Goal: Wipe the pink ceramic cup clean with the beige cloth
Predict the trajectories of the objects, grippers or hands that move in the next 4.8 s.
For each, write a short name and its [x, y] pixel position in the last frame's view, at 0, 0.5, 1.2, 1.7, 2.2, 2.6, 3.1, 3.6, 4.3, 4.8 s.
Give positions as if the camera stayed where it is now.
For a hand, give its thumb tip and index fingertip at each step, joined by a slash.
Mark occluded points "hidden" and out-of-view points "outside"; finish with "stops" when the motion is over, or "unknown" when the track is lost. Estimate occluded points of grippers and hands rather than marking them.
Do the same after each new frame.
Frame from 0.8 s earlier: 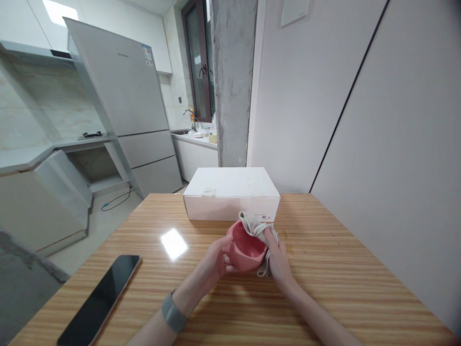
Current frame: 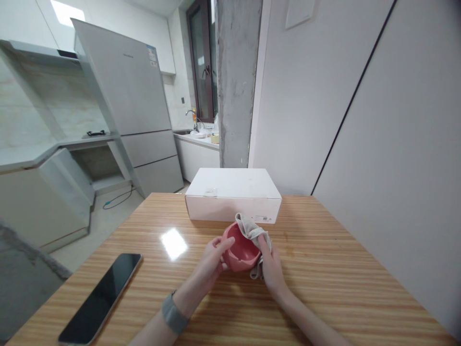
pink ceramic cup: [240, 248] [246, 270] [247, 261] [249, 260] [248, 254] [248, 266] [244, 250] [248, 263] [246, 254] [237, 241]
left hand: [235, 239]/[235, 241] [235, 240]/[242, 251] [230, 235]/[245, 248] [234, 242]/[243, 251] [234, 240]/[245, 246] [234, 240]/[243, 256] [237, 241]/[242, 243] [233, 239]/[242, 253] [228, 232]/[243, 243] [225, 229]/[235, 230]
right hand: [259, 232]/[250, 228] [256, 231]/[245, 238] [260, 228]/[250, 235] [260, 227]/[249, 231] [264, 228]/[253, 228] [257, 229]/[248, 239] [260, 232]/[252, 226] [256, 230]/[248, 236] [260, 229]/[251, 228] [268, 226]/[258, 220]

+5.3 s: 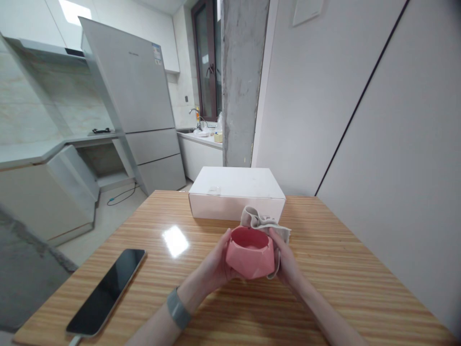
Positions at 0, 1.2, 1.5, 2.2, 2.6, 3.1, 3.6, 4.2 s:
pink ceramic cup: [251, 253] [259, 251] [251, 247] [261, 245] [256, 250] [254, 244] [253, 242] [257, 241]
left hand: [231, 230]/[250, 236] [252, 256]/[249, 233] [245, 250]/[242, 231] [246, 244]/[245, 228] [250, 256]/[246, 233] [240, 239]/[245, 231] [248, 250]/[241, 228] [239, 237]/[242, 226]

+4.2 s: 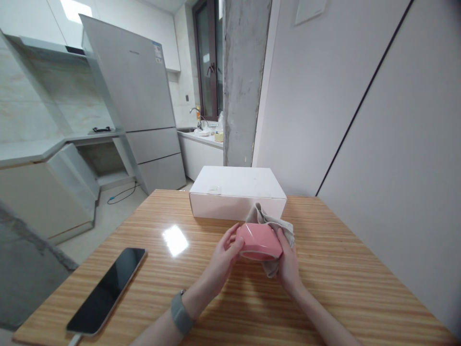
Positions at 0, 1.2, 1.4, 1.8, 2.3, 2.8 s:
pink ceramic cup: [259, 241] [255, 244] [251, 240] [249, 244] [258, 252] [252, 254]
beige cloth: [274, 226] [273, 226] [271, 229] [270, 236] [273, 232] [269, 235]
left hand: [240, 237]/[243, 226] [244, 242]/[248, 233] [248, 243]/[243, 235] [244, 242]/[241, 229] [260, 271]/[249, 230] [259, 260]/[256, 238]
right hand: [277, 228]/[269, 225] [276, 227]/[266, 222] [272, 232]/[264, 226] [267, 241]/[261, 229] [277, 235]/[268, 230] [272, 239]/[262, 228]

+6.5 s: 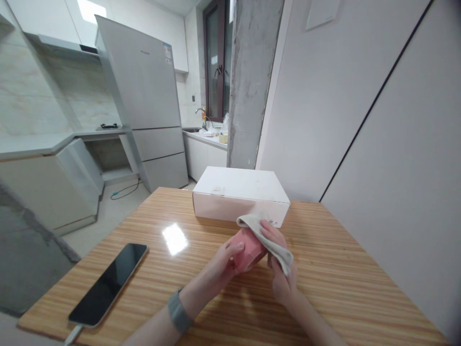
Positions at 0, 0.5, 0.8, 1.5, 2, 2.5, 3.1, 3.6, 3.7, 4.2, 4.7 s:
pink ceramic cup: hidden [253, 254] [243, 242] [240, 237] [243, 240] [245, 239] [247, 239] [247, 240] [248, 240] [247, 239] [239, 236]
beige cloth: [269, 240] [269, 229] [267, 236] [262, 243] [265, 244] stops
right hand: [271, 254]/[261, 233] [276, 234]/[266, 226] [269, 237]/[261, 228] [267, 234]/[254, 229] [268, 233]/[254, 230] [270, 233]/[257, 229] [270, 232]/[258, 229] [271, 233]/[260, 231] [270, 234]/[258, 233] [271, 234]/[261, 231] [274, 231]/[264, 226]

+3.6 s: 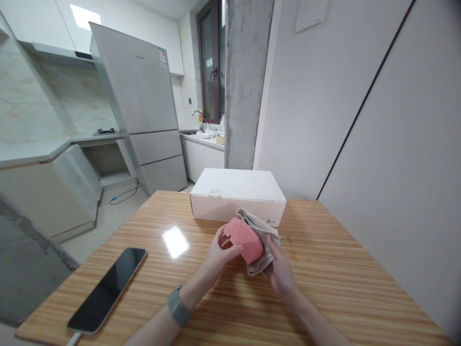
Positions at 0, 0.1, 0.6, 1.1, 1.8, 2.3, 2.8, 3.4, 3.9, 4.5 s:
pink ceramic cup: [243, 240] [244, 240] [244, 239] [236, 237] [247, 250] [243, 245] [238, 244] [239, 242] [240, 242] [232, 236]
beige cloth: [265, 240] [266, 240] [265, 240] [263, 241] [258, 231] [259, 242] [257, 244] [262, 241] [262, 244] [309, 281]
left hand: [244, 246]/[234, 223] [247, 252]/[234, 223] [240, 241]/[230, 218] [234, 239]/[226, 221] [245, 248]/[237, 227] [245, 250]/[231, 222] [236, 238]/[233, 226] [239, 240]/[233, 224] [248, 252]/[231, 220] [239, 247]/[224, 216]
right hand: [267, 232]/[256, 231] [266, 233]/[255, 232] [267, 233]/[258, 230] [271, 230]/[261, 225] [263, 233]/[248, 229] [260, 233]/[244, 230] [258, 235]/[244, 234] [269, 229]/[256, 227] [265, 231]/[249, 228] [311, 255]/[299, 242]

